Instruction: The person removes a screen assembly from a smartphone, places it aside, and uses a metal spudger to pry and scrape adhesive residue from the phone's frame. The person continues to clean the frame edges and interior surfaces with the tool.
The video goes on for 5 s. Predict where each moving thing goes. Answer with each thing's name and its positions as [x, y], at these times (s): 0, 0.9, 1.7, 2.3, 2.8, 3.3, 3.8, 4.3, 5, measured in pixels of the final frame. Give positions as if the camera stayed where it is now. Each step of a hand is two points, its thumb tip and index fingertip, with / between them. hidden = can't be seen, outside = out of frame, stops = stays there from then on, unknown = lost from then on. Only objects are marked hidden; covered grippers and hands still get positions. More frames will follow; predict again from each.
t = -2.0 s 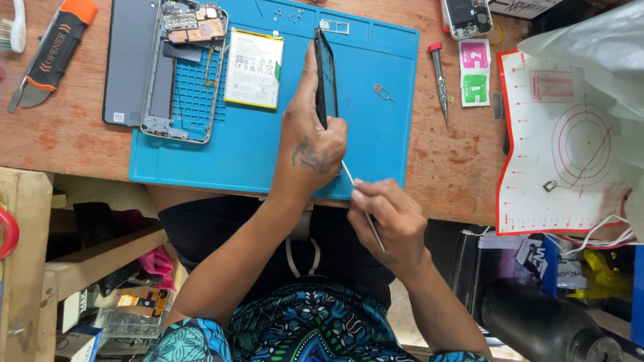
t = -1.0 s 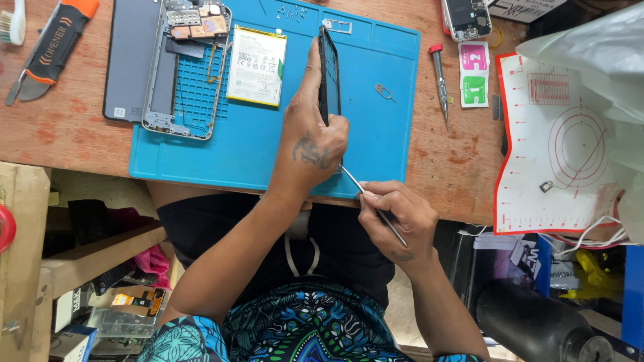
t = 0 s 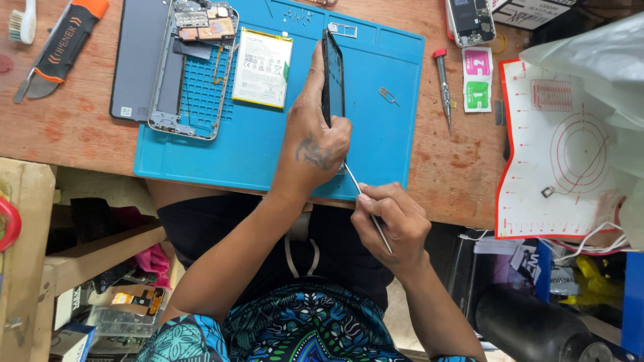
black phone frame with metal plate: [334, 98] [335, 103] [334, 116] [335, 119] [336, 118] stops
metal tweezers (pry tool): [368, 208] [365, 148] [372, 153] [379, 134] [372, 154] [380, 185] [376, 189] [372, 139] [368, 127]
left hand: [336, 123]/[312, 43] [342, 116]/[318, 36] [334, 134]/[316, 55] stops
right hand: [356, 196]/[365, 198] [357, 142]/[364, 136] [364, 147]/[368, 140] [368, 124]/[372, 124] [364, 146]/[371, 144] [368, 174]/[376, 178] [365, 178]/[373, 180] [365, 135]/[369, 127] [361, 126]/[367, 117]

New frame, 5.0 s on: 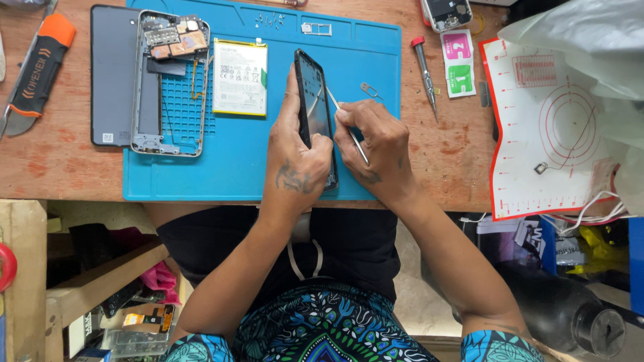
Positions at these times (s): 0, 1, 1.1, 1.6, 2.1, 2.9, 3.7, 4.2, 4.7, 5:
black phone frame with metal plate: [315, 118] [313, 121] [315, 120] [312, 122] [312, 123] [310, 153] [318, 154] stops
metal tweezers (pry tool): [348, 127] [350, 137] [355, 145] [352, 138] [352, 131] [368, 153] [367, 145] [395, 114] [378, 148] [365, 149]
left hand: [318, 140]/[291, 61] [316, 139]/[288, 63] [316, 141]/[287, 65] [312, 141]/[287, 66] [312, 142]/[290, 65] [305, 156]/[288, 91] [315, 138]/[291, 79] [316, 136]/[292, 79] [316, 133]/[303, 78] [317, 133]/[306, 80]
right hand: [342, 126]/[346, 117] [342, 129]/[348, 125] [345, 135]/[351, 134] [341, 130]/[349, 128] [343, 124]/[350, 120] [360, 145]/[369, 143] [357, 139]/[365, 136] [384, 106]/[386, 106] [364, 138]/[369, 137] [356, 144]/[364, 141]

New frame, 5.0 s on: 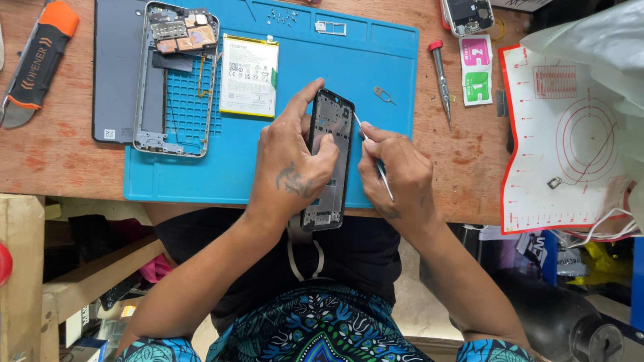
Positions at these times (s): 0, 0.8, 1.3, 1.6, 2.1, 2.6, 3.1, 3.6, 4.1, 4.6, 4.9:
black phone frame with metal plate: [328, 159] [326, 163] [328, 175] [329, 175] [330, 175] [329, 174] [328, 172] [325, 172] stops
metal tweezers (pry tool): [373, 156] [379, 161] [380, 157] [371, 165] [368, 160] [373, 163] [384, 147] [379, 158] [374, 157] [374, 162] [370, 156]
left hand: [325, 138]/[316, 81] [322, 141]/[314, 86] [324, 148]/[316, 99] [324, 146]/[315, 98] [326, 145]/[317, 100] [326, 144]/[317, 99] [321, 146]/[313, 94] [319, 146]/[308, 96] stops

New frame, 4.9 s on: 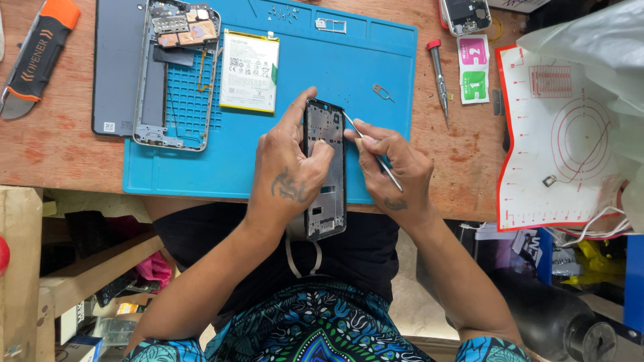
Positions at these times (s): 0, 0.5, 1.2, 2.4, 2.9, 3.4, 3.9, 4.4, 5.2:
black phone frame with metal plate: [325, 169] [324, 167] [318, 161] [313, 168] [319, 161] [319, 157] [320, 154] stops
metal tweezers (pry tool): [373, 152] [391, 147] [402, 151] [433, 173] [403, 164] [393, 162] [394, 161] [397, 160] [402, 142]
left hand: [320, 142]/[310, 91] [319, 140]/[306, 89] [325, 120]/[305, 83] [369, 256]/[358, 241] [336, 210]/[322, 151] [351, 171]/[351, 132] stops
right hand: [360, 143]/[368, 145] [376, 138]/[384, 139] [390, 144]/[397, 141] [430, 174]/[432, 167] [389, 157]/[387, 141] [381, 151]/[380, 141] [382, 149]/[380, 139] [383, 145]/[381, 136] [387, 139]/[380, 126]

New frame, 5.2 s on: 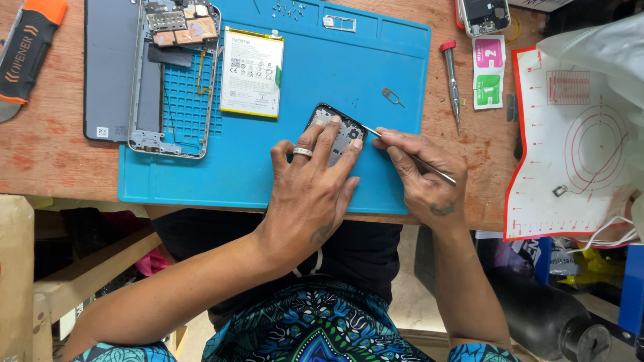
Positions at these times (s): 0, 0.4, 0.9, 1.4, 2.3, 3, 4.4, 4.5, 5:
black phone frame with metal plate: [320, 164] [321, 164] [321, 164] [320, 166] [321, 167] [323, 178] [313, 171] stops
metal tweezers (pry tool): [408, 154] [407, 148] [414, 159] [405, 154] [424, 156] [435, 154] [425, 155] stops
left hand: [353, 181]/[357, 141] [353, 182]/[357, 143] [353, 182]/[357, 142] [353, 183]/[356, 144] [345, 163]/[347, 138] [350, 124]/[359, 122] [387, 219]/[364, 221] [382, 225]/[370, 226] [346, 296]/[369, 270]
right hand: [392, 150]/[386, 136] [391, 146]/[385, 130] [398, 151]/[394, 138] [390, 150]/[383, 136] [411, 152]/[404, 140] [422, 146]/[415, 131] [409, 147]/[405, 132] stops

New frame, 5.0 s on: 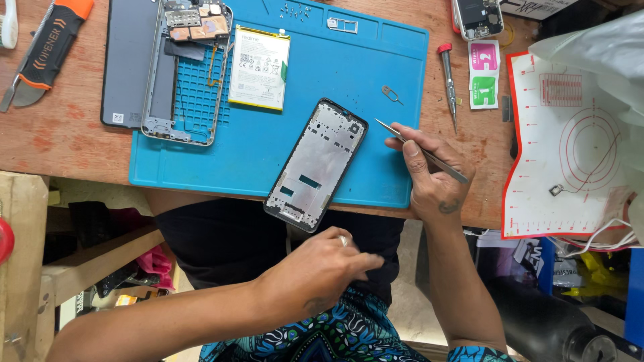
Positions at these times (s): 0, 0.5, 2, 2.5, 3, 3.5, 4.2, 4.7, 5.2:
black phone frame with metal plate: [316, 165] [322, 160] [321, 151] [311, 156] stops
metal tweezers (pry tool): [422, 150] [413, 158] [389, 209] [432, 177] [406, 193] [399, 180] [391, 175] [390, 173] [396, 159]
left hand: [347, 285]/[370, 260] [348, 186]/[329, 131] [338, 180]/[343, 123] [356, 181]/[342, 123] [352, 183]/[348, 118] stops
right hand: [408, 144]/[403, 131] [398, 151]/[394, 139] [365, 194]/[358, 191] [432, 187]/[430, 170] [393, 175]/[403, 176] [385, 160]/[394, 167] [378, 155]/[390, 165] [378, 150]/[388, 162] [378, 141]/[389, 150]

